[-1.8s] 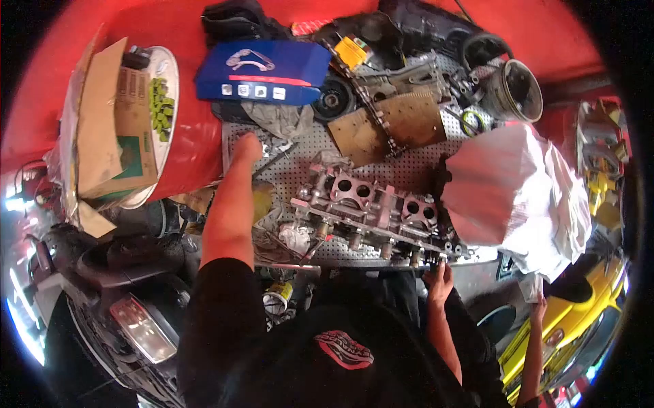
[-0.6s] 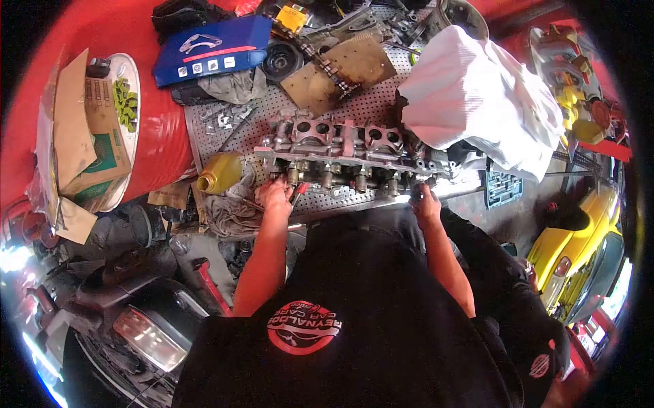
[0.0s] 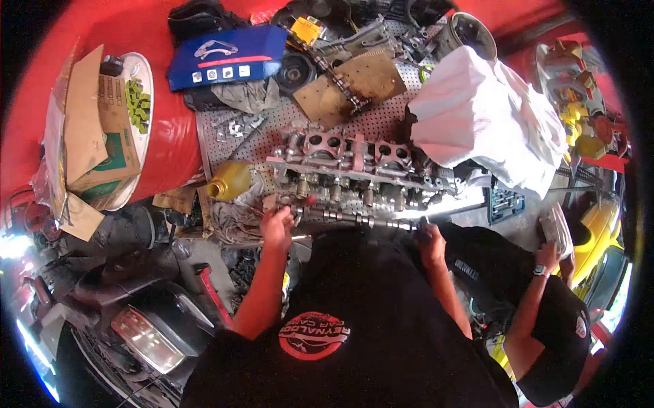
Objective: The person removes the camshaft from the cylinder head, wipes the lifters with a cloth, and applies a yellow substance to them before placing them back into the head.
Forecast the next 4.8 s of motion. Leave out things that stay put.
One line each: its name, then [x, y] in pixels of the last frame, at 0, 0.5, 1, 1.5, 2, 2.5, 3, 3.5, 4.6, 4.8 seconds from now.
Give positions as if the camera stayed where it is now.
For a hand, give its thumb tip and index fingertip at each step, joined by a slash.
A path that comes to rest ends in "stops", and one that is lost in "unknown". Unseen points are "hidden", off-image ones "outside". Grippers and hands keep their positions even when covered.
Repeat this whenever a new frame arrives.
steel camshaft: [354, 218] [288, 130] [329, 55] [332, 66] [332, 61] [340, 62] stops
small white cloth: [278, 207] [278, 207] [278, 207] [278, 207] [278, 207] [278, 207] [278, 207] [278, 207] [294, 200] [273, 199]
left hand: [286, 208]/[280, 204] [175, 105]/[170, 101] [278, 8]/[268, 9] [289, 15]/[284, 17] [302, 8]/[276, 8] [284, 159]/[268, 142] [294, 259]/[288, 259] [286, 211]/[281, 211] [242, 256]/[247, 246] [163, 196]/[160, 187]
right hand: [428, 226]/[423, 225] [421, 160]/[404, 156] [405, 91]/[399, 95] [390, 93]/[379, 99] [384, 91]/[376, 102] [394, 139]/[393, 130] [426, 228]/[421, 220] [418, 252]/[413, 246] [285, 215]/[296, 208] [264, 220]/[279, 200]

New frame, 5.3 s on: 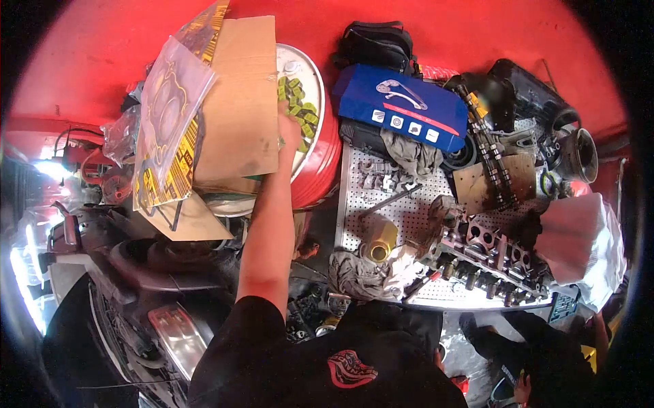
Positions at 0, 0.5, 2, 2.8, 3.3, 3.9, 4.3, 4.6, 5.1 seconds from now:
small metal valve lifter: hidden hidden [463, 390] [450, 399] [441, 391] [443, 386] [443, 385] [442, 384] [447, 388]
yellow-green wrapper strip: hidden hidden [460, 390] [446, 389] [438, 388] [441, 385] [442, 383] [441, 382] [447, 386]
left hand: [295, 116]/[289, 107] [314, 120]/[302, 114] [451, 392]/[459, 387] [442, 398]/[446, 396] [443, 384]/[446, 387] [443, 379]/[446, 378] [445, 378]/[443, 380] [442, 380]/[444, 381] [444, 392]/[451, 391]
right hand: [435, 348]/[443, 350] [430, 350]/[432, 352] [457, 395]/[471, 388] [445, 405]/[454, 395] [445, 392]/[443, 384] [448, 389]/[444, 384] [451, 383]/[443, 378] stops

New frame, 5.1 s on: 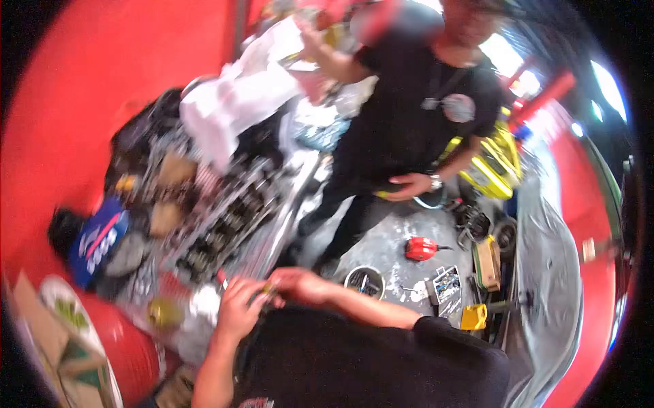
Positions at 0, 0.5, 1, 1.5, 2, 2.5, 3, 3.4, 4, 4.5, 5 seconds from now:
small metal valve lifter: [272, 290] [278, 297] [269, 299] [273, 273] [267, 303] [259, 300] [254, 296] [253, 295] [254, 287] [260, 279] [248, 296]
yellow-green wrapper strip: [268, 290] [275, 298] [267, 300] [268, 288] [260, 302] [255, 303] [252, 299] [250, 296] [246, 291] [234, 305] [234, 303]
left hand: [264, 294]/[264, 286] [267, 303]/[270, 291] [262, 299]/[260, 298] [258, 302]/[257, 298] [248, 306]/[246, 303] [247, 305]/[244, 303] [239, 309]/[237, 307] [237, 309]/[236, 308] [237, 311]/[233, 310] [233, 314]/[227, 312] [221, 307]/[216, 307]
right hand: [274, 280]/[269, 288] [274, 286]/[272, 298] [266, 287]/[264, 298] [288, 255]/[285, 268] [269, 290]/[256, 297] [261, 297]/[251, 294] [257, 295]/[250, 292] [258, 286]/[252, 282] [259, 277]/[252, 274] [262, 269]/[256, 271] [252, 282]/[241, 288]

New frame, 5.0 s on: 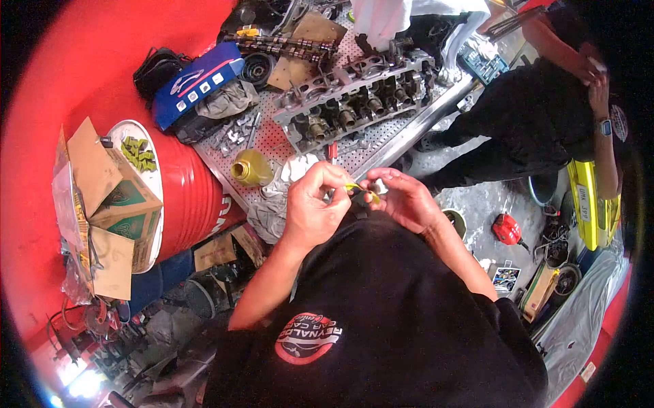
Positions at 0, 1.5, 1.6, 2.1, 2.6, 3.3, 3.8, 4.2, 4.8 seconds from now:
small metal valve lifter: [377, 188] [360, 197] [359, 196] [360, 191] [363, 191] [387, 198] [369, 190] [364, 188] [345, 188]
yellow-green wrapper strip: [360, 190] [345, 185] [346, 185] [349, 186] [353, 188] [271, 213] [251, 202] stops
dirty grey rag: [268, 212] [268, 212] [268, 212] [268, 212] [268, 212] [268, 212] [268, 212] [268, 212] [260, 195]
left hand: [343, 188]/[341, 187] [351, 185]/[358, 192] [349, 184]/[356, 190] [355, 186]/[354, 186] [345, 184]/[351, 189] [264, 212]/[263, 215] [241, 201]/[238, 209] [273, 197]/[259, 194] [270, 195]/[266, 196]
right hand: [390, 175]/[373, 175] [364, 199]/[361, 196] [363, 196]/[360, 194] [365, 190]/[361, 190] [371, 186]/[368, 196] [384, 181]/[379, 189] [372, 181]/[369, 193] [370, 182]/[367, 193] [348, 186]/[348, 196]

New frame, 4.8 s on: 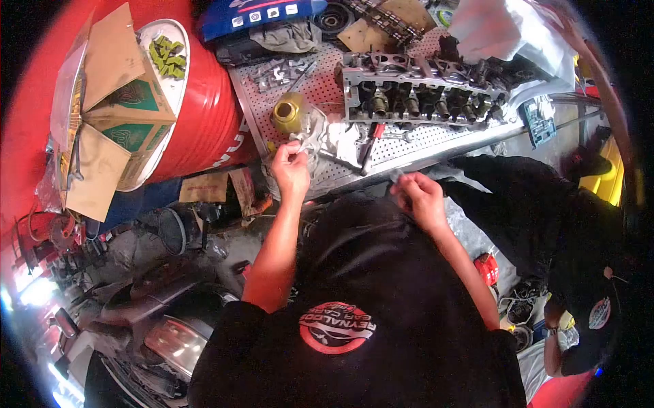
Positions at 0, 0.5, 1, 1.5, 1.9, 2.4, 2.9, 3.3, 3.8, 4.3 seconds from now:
small metal valve lifter: [398, 177] [341, 166] [331, 156] [327, 155] [328, 153] [330, 153] [329, 148] [326, 156] [329, 155] [330, 151]
dirty grey rag: [301, 148] [284, 171] [283, 167] [280, 164] [281, 165] [279, 164] stops
left hand: [305, 151]/[302, 150] [332, 165]/[332, 156] [327, 156]/[326, 157] [322, 145]/[318, 153] [321, 147]/[323, 156] [328, 148]/[323, 151] [312, 146]/[315, 145] [322, 155]/[323, 149] stops
right hand: [403, 177]/[397, 187] [341, 163]/[344, 173] [330, 151]/[330, 161] [329, 150]/[325, 157] [330, 152]/[326, 159] [327, 154]/[329, 157] [332, 145]/[333, 155] [328, 156]/[331, 163] [328, 155]/[331, 162] [331, 152]/[332, 151]

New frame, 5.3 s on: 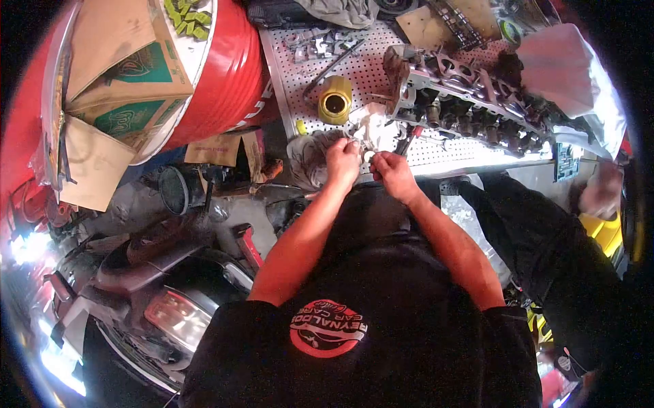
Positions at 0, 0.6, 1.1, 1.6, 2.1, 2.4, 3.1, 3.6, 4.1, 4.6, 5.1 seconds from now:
left hand: [359, 144]/[359, 145] [362, 168]/[364, 163] [373, 156]/[376, 152] [362, 148]/[364, 147] [355, 151]/[353, 146] [345, 147]/[345, 140] [364, 166]/[366, 163] [354, 150]/[357, 146] [349, 156]/[349, 150] [365, 168]/[370, 157] [338, 156]/[338, 151]
right hand: [375, 156]/[372, 167] [384, 142]/[379, 148] [376, 153]/[376, 160] [371, 149]/[371, 147] [373, 147]/[363, 143] [379, 148]/[368, 148] [372, 158]/[368, 153] [372, 154]/[364, 154] [377, 146]/[371, 144] [377, 148]/[367, 153] [379, 146]/[369, 154]

